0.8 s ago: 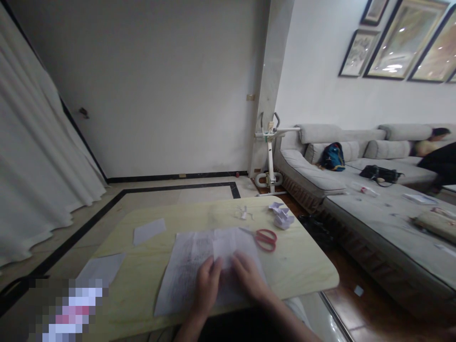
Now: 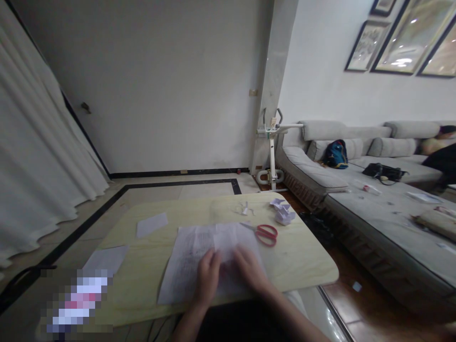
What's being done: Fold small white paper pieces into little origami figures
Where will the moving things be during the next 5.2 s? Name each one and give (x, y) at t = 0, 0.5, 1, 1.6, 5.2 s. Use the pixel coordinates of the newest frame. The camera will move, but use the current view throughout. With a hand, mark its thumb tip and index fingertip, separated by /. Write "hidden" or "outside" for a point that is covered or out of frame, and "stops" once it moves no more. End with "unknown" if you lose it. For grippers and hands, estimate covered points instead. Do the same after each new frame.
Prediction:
small white paper piece: (227, 256) (230, 260) (230, 266) (228, 263) (217, 261)
left hand: (221, 250)/(221, 253) (225, 254)/(225, 257) (227, 254)/(225, 265) (224, 252)/(224, 259) (216, 251)/(214, 256)
right hand: (233, 249)/(234, 261) (236, 245)/(239, 254) (238, 248)/(241, 257) (234, 250)/(237, 259) (281, 312)/(274, 315)

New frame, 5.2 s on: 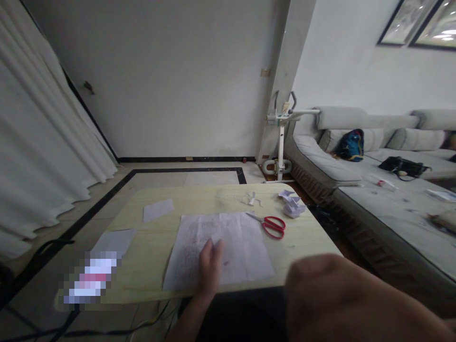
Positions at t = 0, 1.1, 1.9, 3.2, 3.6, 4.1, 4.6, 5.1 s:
small white paper piece: (222, 251) (228, 241) (232, 244) (230, 245) (230, 253) stops
left hand: (221, 241)/(220, 245) (226, 240)/(227, 243) (228, 241)/(228, 243) (220, 240)/(222, 241) (220, 243)/(228, 247) (220, 242)/(233, 246) (232, 249)/(234, 248) (229, 247)/(230, 249)
right hand: (299, 323)/(286, 318) (236, 240)/(234, 236) (238, 237)/(240, 245) (239, 244)/(239, 243) (241, 249)/(236, 253) (239, 248)/(233, 249) (241, 248)/(235, 241) (234, 249)/(235, 254)

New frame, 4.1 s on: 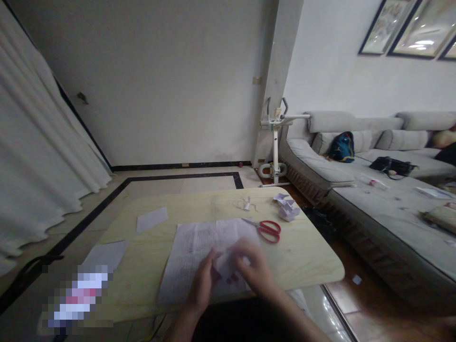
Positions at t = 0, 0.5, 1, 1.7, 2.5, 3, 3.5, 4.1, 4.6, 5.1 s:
small white paper piece: (224, 264) (229, 263) (227, 263) (227, 265) (227, 269) (229, 271) (229, 272) (229, 271) (229, 275) (226, 278)
left hand: (215, 249)/(229, 253) (227, 257)/(229, 255) (224, 255)/(226, 256) (224, 257)/(225, 261) (224, 259)/(225, 267) (225, 261)/(225, 269) (226, 263)/(225, 271) (225, 263)/(227, 269) (224, 264)/(224, 268) (222, 264)/(219, 275)
right hand: (235, 255)/(228, 256) (236, 255)/(230, 247) (229, 256)/(230, 261) (231, 258)/(232, 264) (229, 263)/(233, 269) (231, 263)/(233, 273) (232, 262)/(234, 273) (233, 263)/(232, 268) (231, 262)/(231, 270) (229, 267)/(235, 277)

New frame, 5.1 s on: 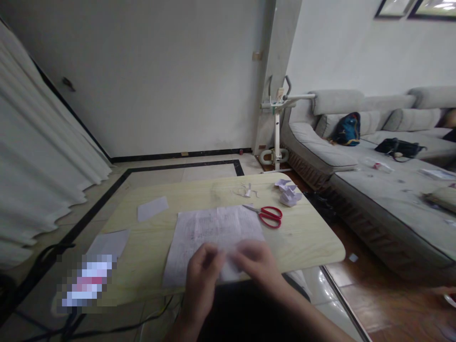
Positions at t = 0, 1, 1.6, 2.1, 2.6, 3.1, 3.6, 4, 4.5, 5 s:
small white paper piece: (228, 263) (229, 261) (230, 259) (232, 260) (233, 262) (235, 264) (229, 255) (229, 260) (236, 260) (234, 254)
left hand: (224, 250)/(221, 261) (225, 250)/(226, 258) (225, 254)/(229, 262) (229, 251)/(231, 258) (231, 254)/(236, 259) (230, 256)/(231, 272) (222, 245)/(222, 251) (226, 249)/(227, 257) (229, 253)/(229, 271) (228, 254)/(228, 274)
right hand: (230, 253)/(237, 262) (232, 249)/(233, 256) (232, 252)/(231, 255) (234, 248)/(238, 253) (234, 249)/(236, 255) (236, 251)/(237, 255) (234, 246)/(240, 250) (231, 256)/(241, 259) (233, 250)/(243, 259) (239, 244)/(245, 264)

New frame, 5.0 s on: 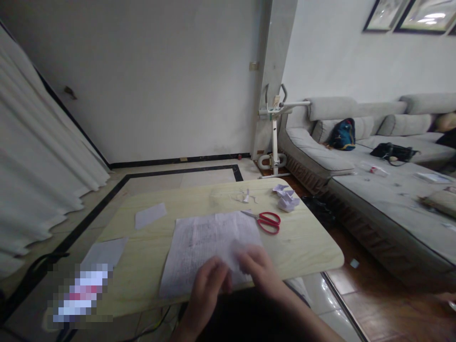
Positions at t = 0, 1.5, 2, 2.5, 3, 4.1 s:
left hand: (225, 262)/(226, 283) (226, 261)/(223, 286) (224, 258)/(223, 280) (225, 265)/(221, 286) (218, 256)/(217, 274) (232, 270)/(229, 287)
right hand: (236, 251)/(243, 272) (235, 250)/(242, 270) (231, 257)/(236, 271) (234, 251)/(241, 273) (228, 259)/(233, 281) (238, 248)/(242, 259)

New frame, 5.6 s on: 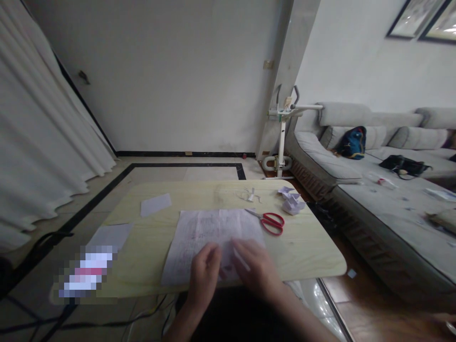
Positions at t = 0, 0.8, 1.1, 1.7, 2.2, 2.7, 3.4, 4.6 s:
small white paper piece: (227, 257) (229, 257) (229, 258) (232, 257) (230, 255) (233, 257) (235, 270) (233, 270)
left hand: (221, 246)/(223, 256) (223, 247)/(224, 255) (222, 247)/(224, 255) (224, 246)/(227, 253) (223, 246)/(226, 254) (229, 251)/(233, 257) (229, 260)/(227, 277) (228, 259)/(225, 276)
right hand: (236, 258)/(227, 241) (237, 267)/(231, 243) (234, 271)/(232, 241) (240, 263)/(235, 238) (236, 265)/(233, 239) (238, 252)/(237, 251) (239, 262)/(240, 267) (238, 263)/(239, 266)

